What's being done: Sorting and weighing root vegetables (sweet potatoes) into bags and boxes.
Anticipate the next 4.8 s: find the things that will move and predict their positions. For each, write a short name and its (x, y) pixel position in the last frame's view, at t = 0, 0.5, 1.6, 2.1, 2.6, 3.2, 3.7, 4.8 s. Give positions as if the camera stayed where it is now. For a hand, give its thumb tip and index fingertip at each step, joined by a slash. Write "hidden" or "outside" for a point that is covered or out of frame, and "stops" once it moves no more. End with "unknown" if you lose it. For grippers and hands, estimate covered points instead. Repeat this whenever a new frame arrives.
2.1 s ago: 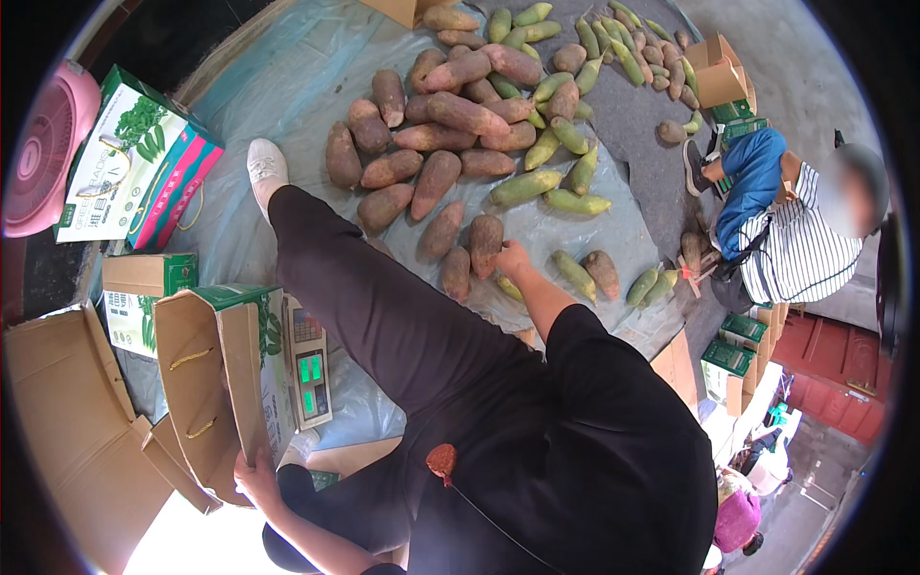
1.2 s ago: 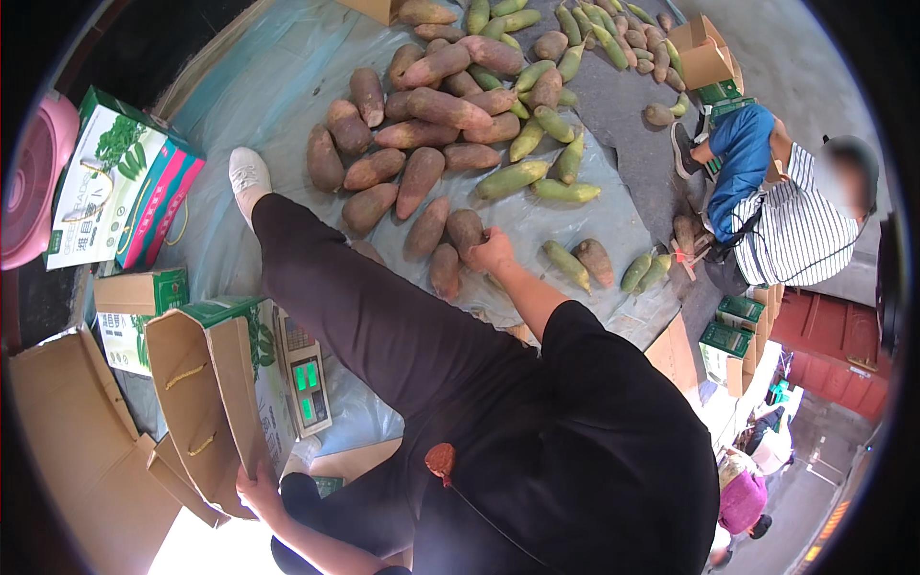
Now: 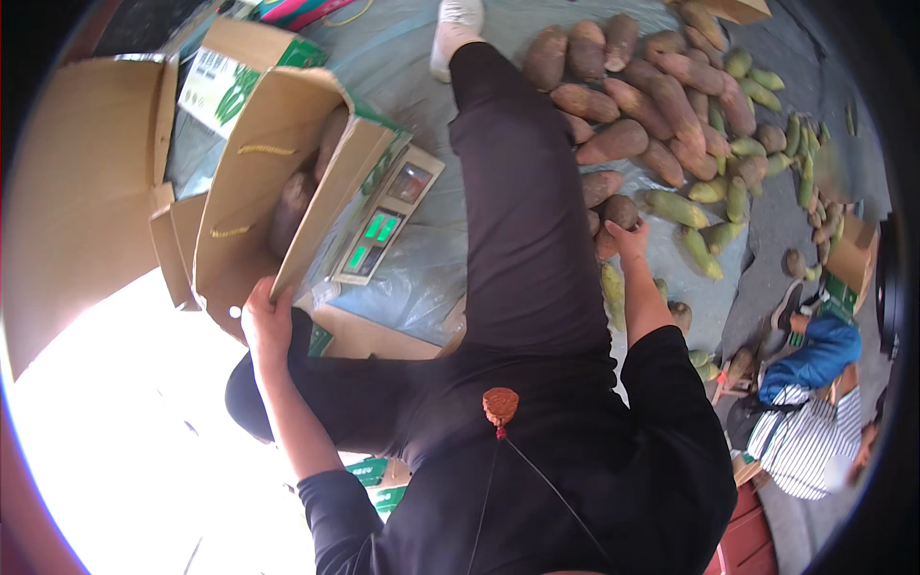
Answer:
stout reddish-brown root vegetable: (620, 217) (656, 187) (252, 254) hidden hidden hidden hidden hidden
left hand: (287, 292)/(283, 284) (292, 291)/(284, 270) (278, 308)/(276, 282) (265, 297)/(257, 276) (238, 272)/(237, 258) (229, 272)/(231, 260) stops
right hand: (606, 220)/(633, 214) (641, 200)/(667, 186) (268, 253)/(249, 231) (573, 72)/(579, 43) (625, 282)/(633, 273) (611, 272)/(618, 263) (605, 266)/(613, 257) (607, 274)/(612, 263)

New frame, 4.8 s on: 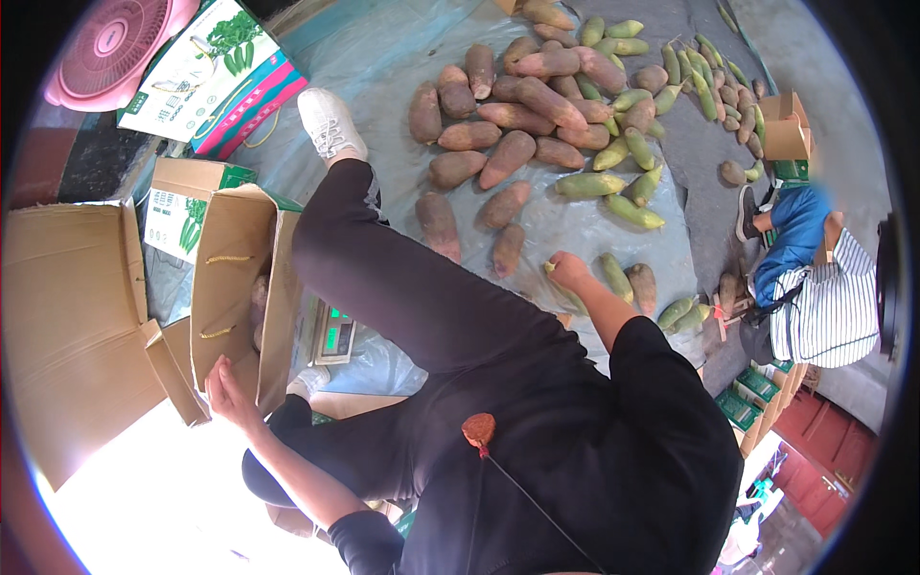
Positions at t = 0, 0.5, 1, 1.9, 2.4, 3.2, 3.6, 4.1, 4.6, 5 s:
tapered reddish-brown root vegetable: (503, 206) (503, 206) (503, 206) (503, 206) (511, 203) (486, 115) (241, 181) (274, 256) stops
left hand: (221, 368)/(221, 359) (216, 372)/(216, 363) (227, 371)/(227, 365) (232, 370)/(232, 362) (257, 373)/(259, 370) (247, 372)/(247, 364) stops
right hand: (552, 274)/(553, 263) (544, 274)/(546, 262) (537, 271)/(538, 258) (533, 247)/(534, 232) (495, 222)/(488, 220) (473, 129)/(491, 93) (213, 200)/(210, 134) (389, 118)/(388, 99) (537, 250)/(540, 241) (535, 259)/(536, 250)

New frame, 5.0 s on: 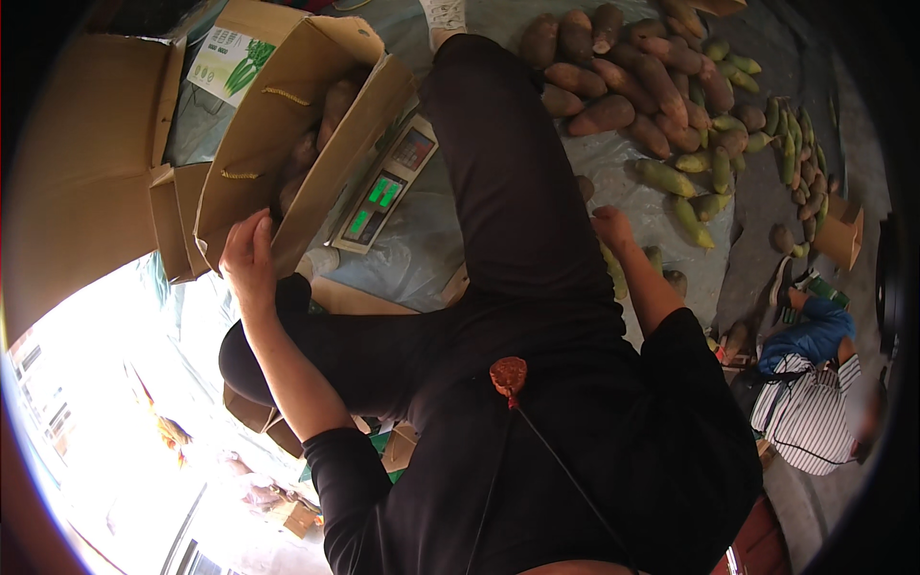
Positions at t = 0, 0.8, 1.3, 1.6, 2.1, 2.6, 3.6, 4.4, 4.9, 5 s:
green and white cardboard box with yellow handles: (303, 145) (303, 145) (308, 137) (301, 145) (255, 203) (218, 253) (233, 348) (225, 344) stops
left hand: (262, 221)/(263, 211) (186, 248)/(182, 257) (260, 233)/(252, 247) (242, 246)/(236, 267) (225, 298)/(236, 314) (192, 335)/(200, 342) (194, 404)/(199, 413) (176, 350)/(168, 346) (257, 128)/(239, 109) (270, 119)/(249, 100)
right hand: (591, 220)/(594, 213) (543, 30)/(541, 23) (385, 20)/(407, 14) (376, 23)/(398, 11) (276, 81)/(296, 63) (222, 167)/(238, 147) (232, 303)/(240, 295) (261, 235)/(267, 231) (335, 25)/(341, 22) (332, 16)/(340, 10)

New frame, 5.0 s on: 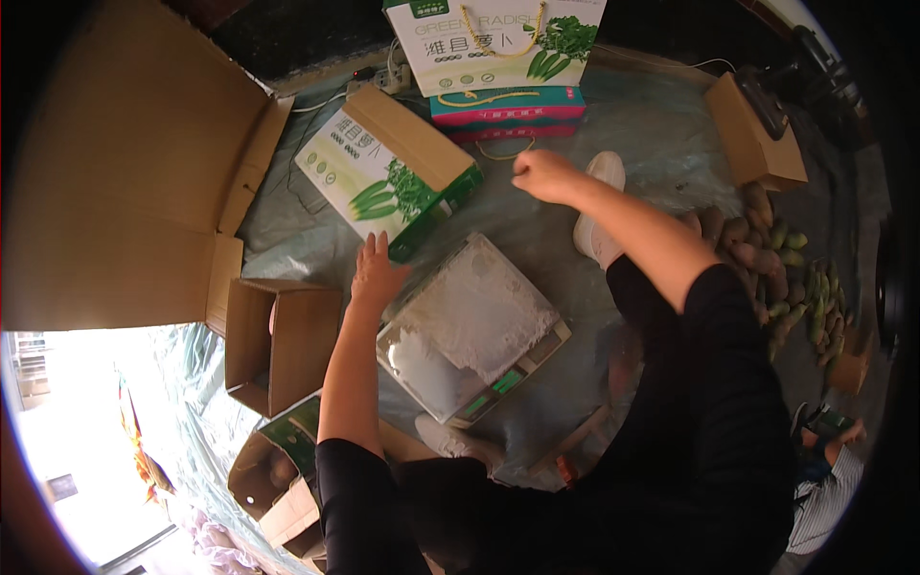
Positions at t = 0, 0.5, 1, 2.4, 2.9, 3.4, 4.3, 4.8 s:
green and white cardboard box with radish print: (388, 168) (379, 177) (396, 228) (452, 346) (442, 334) (437, 334) (428, 330) (455, 341)
left hand: (405, 268)/(382, 231) (396, 300)/(365, 266) (336, 365)/(252, 339) (479, 418)/(468, 402) (471, 410)/(462, 393) (461, 411)/(452, 394) (450, 412)/(442, 396) (471, 408)/(458, 396)
right hand: (514, 183)/(519, 176) (392, 190)/(398, 180) (516, 320)/(517, 309) (720, 366)/(724, 351) (794, 298)/(797, 291) (738, 337)/(740, 328) (726, 318)/(739, 305) (734, 317)/(731, 319)

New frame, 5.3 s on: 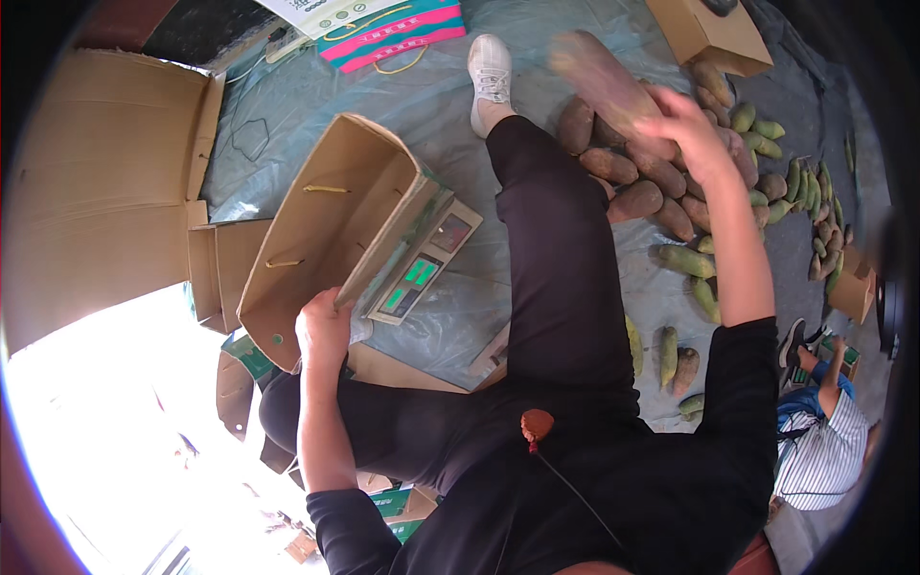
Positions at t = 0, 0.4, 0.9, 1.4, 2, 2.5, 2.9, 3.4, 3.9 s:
green and white cardboard box with radish print: (342, 237) (321, 260) (344, 249) (340, 244) (332, 240) (329, 239) (327, 230) stops
long purplish root vegetable: (611, 91) (305, 228) hidden hidden hidden hidden hidden hidden hidden
long green root vegetable: (686, 262) (686, 262) (686, 262) (686, 262) (686, 262) (686, 262) (689, 262) (642, 260) (614, 251)
left hand: (348, 305)/(344, 293) (339, 315)/(329, 306) (350, 310)/(344, 304) (341, 304)/(335, 293) (344, 300)/(342, 286) (338, 299)/(335, 286) (330, 305)/(325, 293) stops
right hand: (642, 119)/(631, 94) (318, 240)/(335, 216) (330, 300)/(322, 281) (388, 108)/(365, 77) (601, 308)/(601, 304) (662, 276)/(663, 264) (672, 260)/(669, 251) (627, 257)/(624, 247) (648, 273)/(647, 254)

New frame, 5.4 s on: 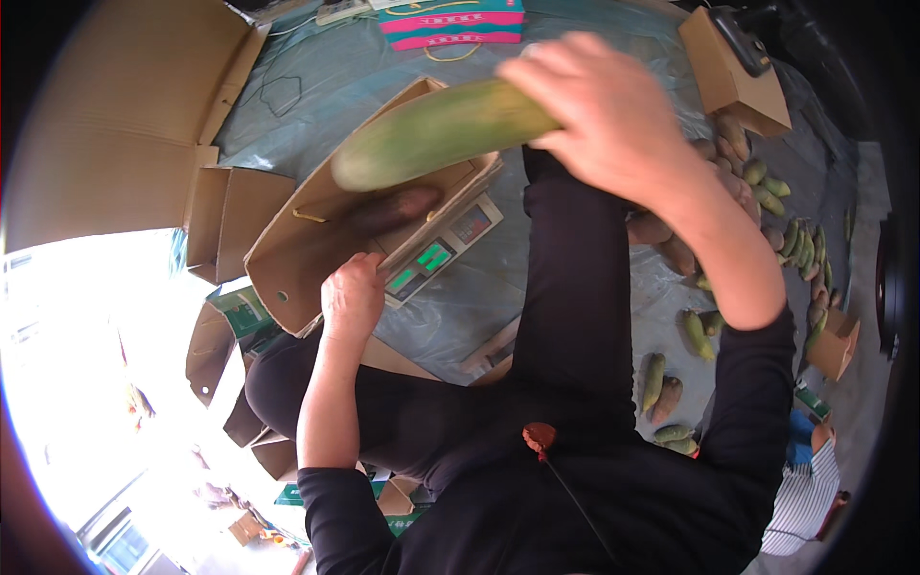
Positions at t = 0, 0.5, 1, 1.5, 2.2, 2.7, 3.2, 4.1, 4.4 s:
green and white cardboard box with radish print: (367, 216) (382, 201) (374, 202) (364, 192) (372, 201) (380, 199) (370, 204) (365, 203) (374, 212)
long green root vegetable: (448, 129) (361, 245) hidden hidden hidden (396, 237) (396, 237) (396, 237) hidden
plump pinkish-brown root vegetable: (591, 246) (591, 246) (591, 246) (591, 246) (571, 244) (601, 268) (635, 136) (394, 177) (428, 171)
left hand: (385, 275)/(381, 261) (377, 269)/(372, 259) (374, 268)/(368, 257) (366, 262)/(362, 253) (366, 268)/(362, 262) (384, 274)/(384, 265) (387, 276)/(385, 264) (377, 276)/(372, 263) (376, 270)/(373, 258)
right hand: (551, 125)/(527, 79) (371, 229)/(364, 223) (621, 135)/(621, 115) (618, 313)/(623, 307) (552, 260)/(539, 244) (601, 270)/(599, 247) (650, 178)/(666, 127) (403, 185)/(404, 161) (409, 137)/(395, 110)

